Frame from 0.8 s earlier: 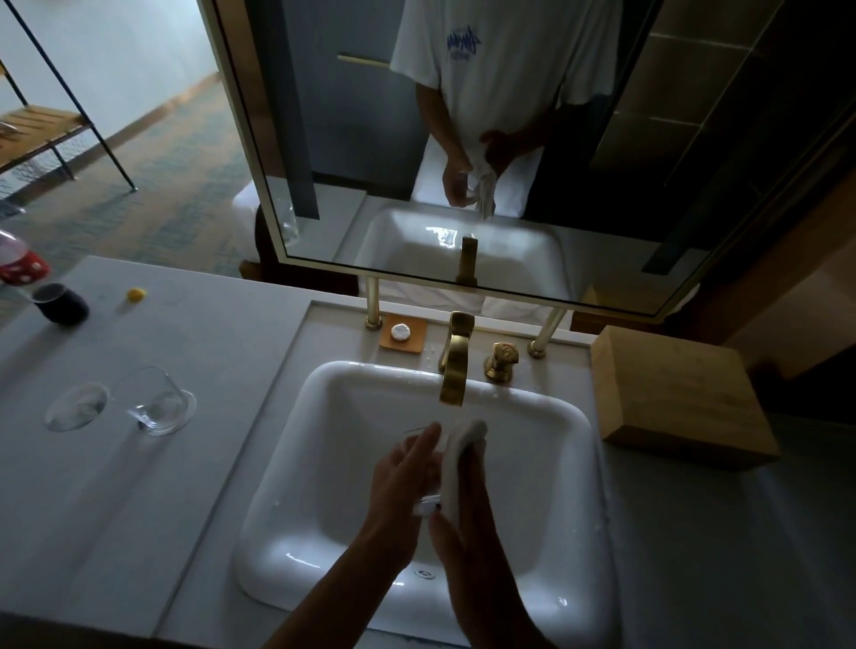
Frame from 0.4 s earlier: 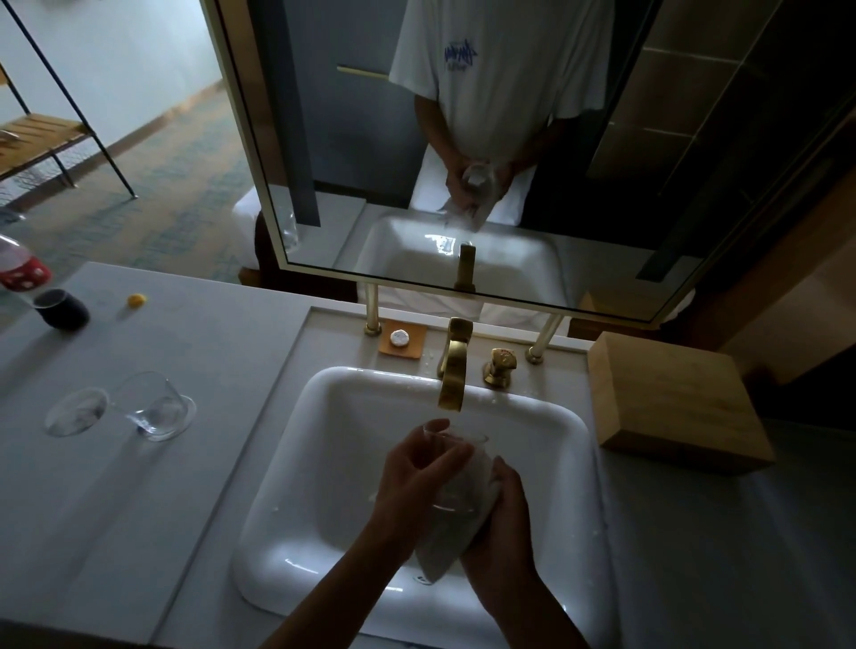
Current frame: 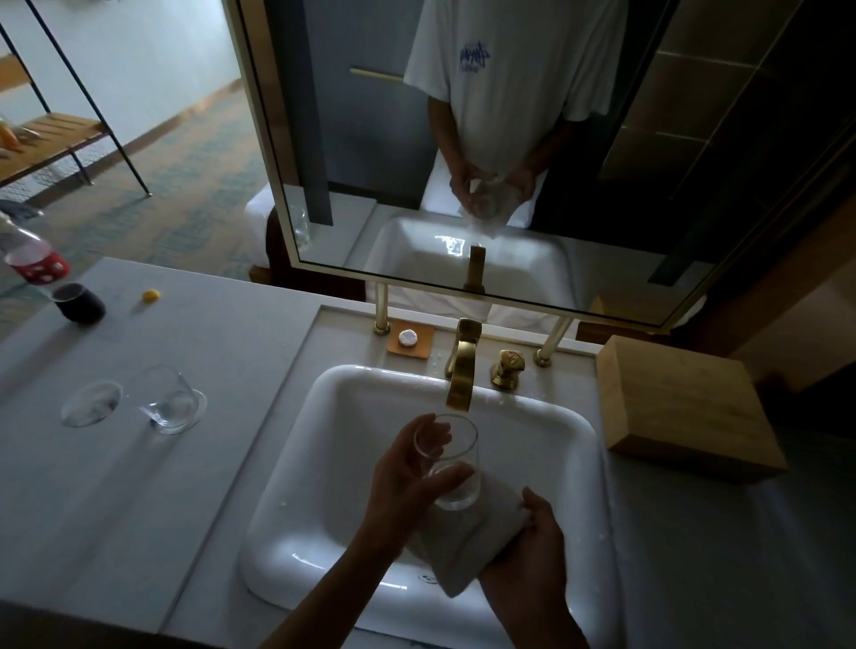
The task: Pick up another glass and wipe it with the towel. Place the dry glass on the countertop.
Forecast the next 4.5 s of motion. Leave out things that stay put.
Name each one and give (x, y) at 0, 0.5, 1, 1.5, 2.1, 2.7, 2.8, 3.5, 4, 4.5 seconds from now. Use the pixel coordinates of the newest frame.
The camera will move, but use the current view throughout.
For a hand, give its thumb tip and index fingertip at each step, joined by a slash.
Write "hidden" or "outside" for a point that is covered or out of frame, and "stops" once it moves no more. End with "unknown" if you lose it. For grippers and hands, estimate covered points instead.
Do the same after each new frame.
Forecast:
clear drinking glass: (449, 459) (452, 468) (467, 505) (502, 527) (514, 536) (515, 538) (519, 545) (533, 562) (375, 518) (165, 496)
small white towel: (468, 533) (472, 554) (661, 562) (663, 546) (663, 563) (668, 561) (669, 562) (681, 571) (681, 571) hidden
left hand: (471, 469)/(446, 418) (476, 482)/(449, 434) (484, 514)/(460, 469) (520, 524)/(483, 484) (527, 537)/(494, 499) (522, 528)/(501, 501) (526, 536)/(507, 508) (528, 574)/(531, 526) (373, 540)/(360, 476) (145, 506)/(173, 465)
right hand: (521, 487)/(476, 468) (509, 516)/(479, 495) (694, 542)/(651, 529) (665, 566)/(673, 526) (661, 572)/(654, 547) (646, 559)/(643, 519) (660, 537)/(656, 506) (537, 567)/(532, 510) (374, 542)/(385, 482) (170, 512)/(192, 452)

